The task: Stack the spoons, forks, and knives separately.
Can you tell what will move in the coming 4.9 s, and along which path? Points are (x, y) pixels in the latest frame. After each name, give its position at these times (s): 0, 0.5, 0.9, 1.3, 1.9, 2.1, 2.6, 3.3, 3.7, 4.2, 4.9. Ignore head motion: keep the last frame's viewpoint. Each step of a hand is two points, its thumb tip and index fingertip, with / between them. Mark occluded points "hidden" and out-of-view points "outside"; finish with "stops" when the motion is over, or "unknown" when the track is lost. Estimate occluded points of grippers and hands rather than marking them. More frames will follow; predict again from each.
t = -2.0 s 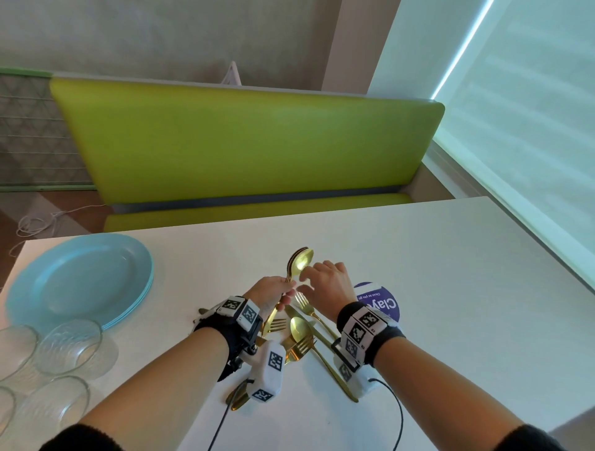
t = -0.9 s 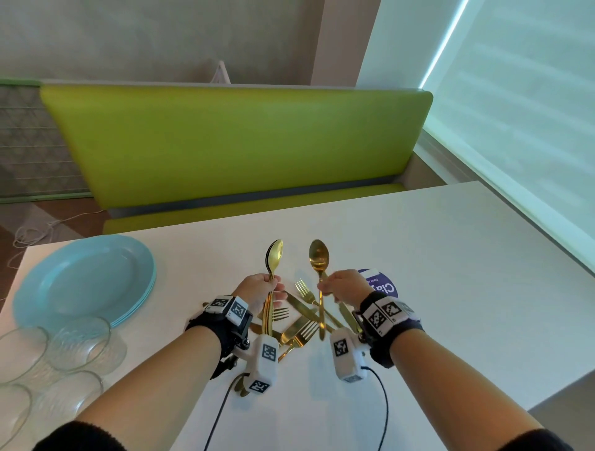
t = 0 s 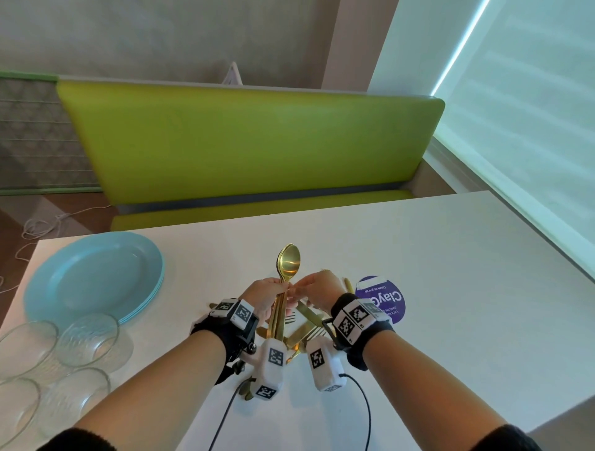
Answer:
bunch of gold spoons: (280, 293) (267, 290) (277, 290) (282, 285) (291, 292) (296, 295) (290, 288) (289, 283) (267, 283) (226, 339) (218, 349)
gold fork: (329, 315) (329, 315) (330, 315) (319, 277) (298, 293) (301, 297) (293, 288) (292, 283) (269, 283) hidden hidden
gold fork: (351, 290) (351, 290) (351, 290) (351, 290) (351, 290) (351, 290) (351, 290) (363, 291) (324, 290) (196, 359) hidden
left hand: (288, 285)/(292, 289) (272, 284)/(280, 284) (283, 285)/(289, 284) (285, 279)/(291, 279) (299, 287)/(306, 286) (305, 290)/(309, 290) (296, 279)/(300, 282) (296, 277)/(300, 276) (273, 282)/(278, 279) (232, 353)/(233, 342) (224, 366)/(232, 353)
right hand: (294, 289)/(294, 293) (338, 316)/(341, 314) (341, 317)/(343, 322) (318, 284)/(319, 288) (299, 297)/(303, 301) (302, 299)/(303, 303) (358, 304)/(356, 306) (362, 299)/(364, 304) (314, 283)/(308, 283) (256, 352)/(248, 348) (236, 349)/(245, 335)

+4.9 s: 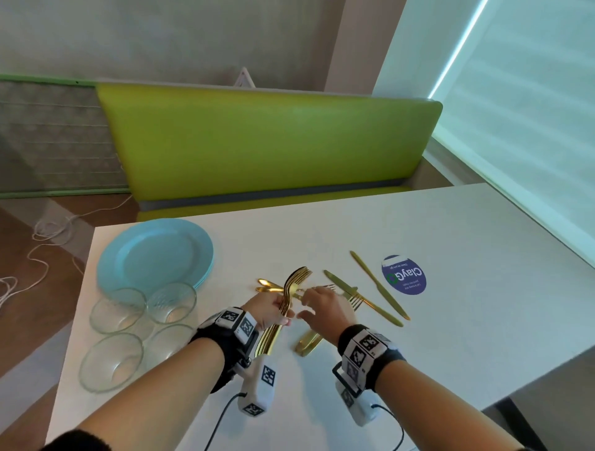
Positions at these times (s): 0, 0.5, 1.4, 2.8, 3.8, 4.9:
bunch of gold spoons: (280, 312) (279, 307) (286, 297) (270, 280) (296, 343) (263, 440)
gold fork: (327, 327) (330, 325) (297, 295) hidden hidden hidden
gold fork: (297, 292) (297, 292) hidden (298, 294) (300, 339) hidden
left hand: (286, 326)/(293, 314) (289, 301)/(291, 303) (294, 298)/(301, 293) (279, 280)/(280, 277) (302, 352)/(309, 344) outside/(271, 439)
right hand: (296, 310)/(301, 300) (333, 319)/(341, 326) (294, 290)/(302, 301) (305, 283)/(300, 287) (329, 354)/(319, 356) outside

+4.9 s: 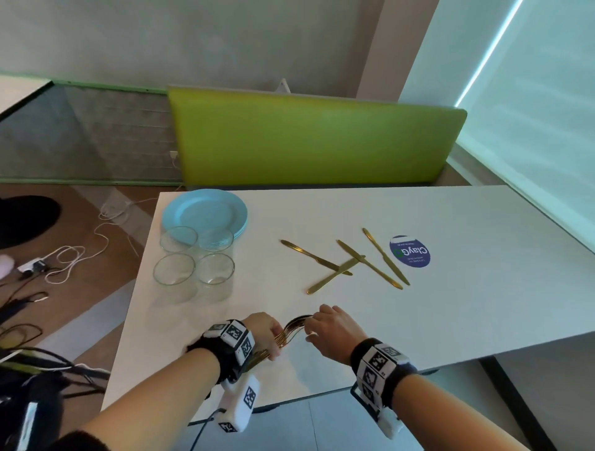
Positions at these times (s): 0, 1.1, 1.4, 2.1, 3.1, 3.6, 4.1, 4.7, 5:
bunch of gold spoons: (274, 342) (197, 324) (197, 322) hidden hidden hidden hidden hidden hidden
gold knife: (369, 264) (369, 264) (369, 264) (369, 264) (365, 264) (363, 249) (335, 240) (324, 229) (323, 229)
left hand: (277, 358)/(281, 346) (193, 329)/(197, 311) (190, 332)/(197, 315) (268, 303)/(274, 282) (335, 237)/(333, 236) (342, 243)/(337, 240) (337, 246)/(335, 241) (321, 232)/(329, 232) (322, 230)/(328, 231)
right hand: (311, 371)/(314, 354) (293, 348)/(295, 338) (287, 342)/(289, 332) (315, 310)/(316, 305) (375, 269)/(381, 268) (365, 255)/(370, 262) (339, 241)/(340, 248) (383, 248)/(383, 251) (385, 250)/(385, 252)

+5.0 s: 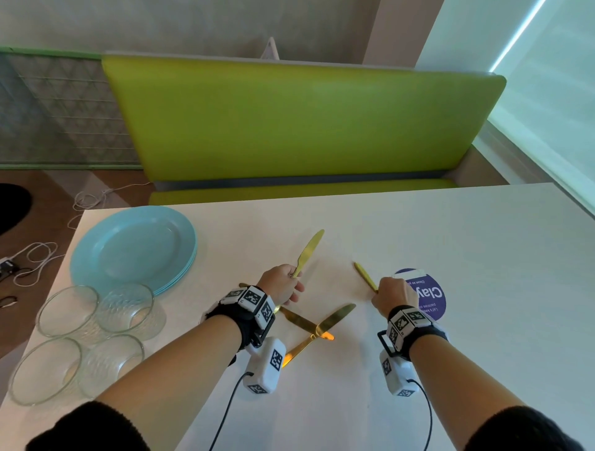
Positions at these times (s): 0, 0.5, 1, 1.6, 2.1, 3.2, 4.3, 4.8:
gold knife: (297, 272) (291, 270) (283, 261) (302, 290) (291, 288) (278, 305) (248, 279) (239, 275)
gold knife: (378, 292) (382, 290) (341, 273) (306, 285) hidden hidden hidden hidden
gold knife: (315, 335) (315, 335) (315, 335) (315, 335) (315, 335) (333, 366) (255, 277) hidden
gold knife: (288, 314) (288, 314) (288, 314) (288, 314) (288, 314) (288, 314) (288, 314) (264, 300)
left hand: (294, 276)/(303, 276) (289, 273)/(298, 271) (292, 280)/(291, 263) (297, 304)/(303, 301) (286, 293)/(296, 293) (280, 305)/(283, 313) (252, 291)/(256, 285) (239, 282)/(248, 280)
right hand: (385, 296)/(385, 295) (387, 295)/(387, 292) (335, 267)/(326, 268) (298, 284)/(293, 285) (309, 292)/(314, 288) (327, 358)/(327, 362) (262, 283)/(263, 294) (276, 301)/(276, 301)

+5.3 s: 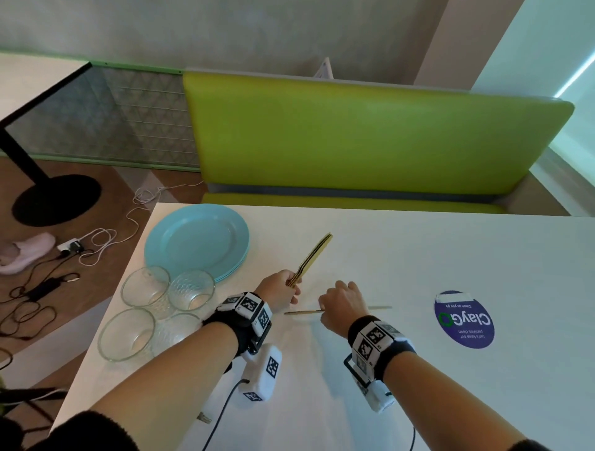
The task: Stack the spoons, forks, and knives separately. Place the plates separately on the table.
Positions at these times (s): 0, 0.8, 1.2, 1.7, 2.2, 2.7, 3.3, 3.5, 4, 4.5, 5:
gold knife: (295, 280) (227, 437) outside outside outside outside outside outside stops
gold knife: (337, 310) (250, 417) hidden hidden hidden hidden hidden hidden hidden hidden hidden
left hand: (289, 287)/(302, 283) outside outside outside outside outside/(155, 428) (118, 449)/(137, 419) (117, 433)/(135, 414) (130, 228)/(139, 224) (145, 234)/(141, 230) (157, 256)/(156, 253)
right hand: (323, 318)/(325, 313) outside outside outside (196, 444)/(221, 429) outside/(225, 442) (205, 441)/(221, 431) (201, 416)/(218, 407) (231, 284)/(244, 284) (234, 253)/(253, 243) (234, 255)/(254, 243)

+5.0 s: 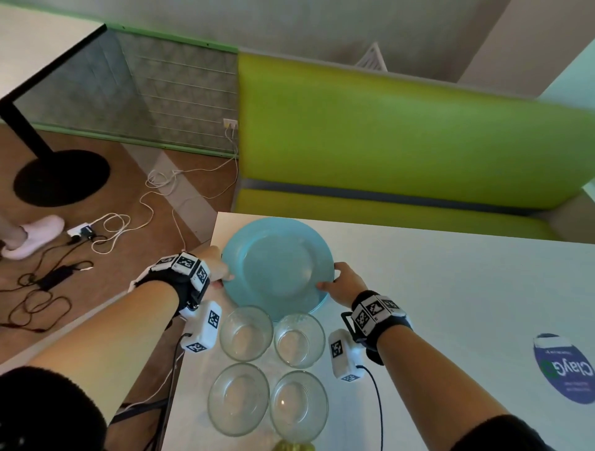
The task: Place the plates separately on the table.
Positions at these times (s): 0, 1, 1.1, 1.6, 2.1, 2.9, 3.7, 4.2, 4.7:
light blue plate: (278, 266) (385, 349) (424, 395) outside outside outside outside outside outside
stack of light blue plates: (278, 269) (375, 362) (409, 407) outside (476, 388) (401, 361) (404, 371) (413, 385) (426, 399)
left hand: (230, 280)/(224, 272) (306, 323)/(286, 333) (339, 362)/(317, 377) (491, 449)/outside (431, 349)/(404, 340) (341, 325)/(322, 318) (344, 331)/(330, 324) (357, 342)/(339, 332) (373, 349)/(354, 339)
right hand: (316, 283)/(331, 267) (460, 400)/(470, 369) (503, 449)/(510, 415) outside outside outside outside outside outside

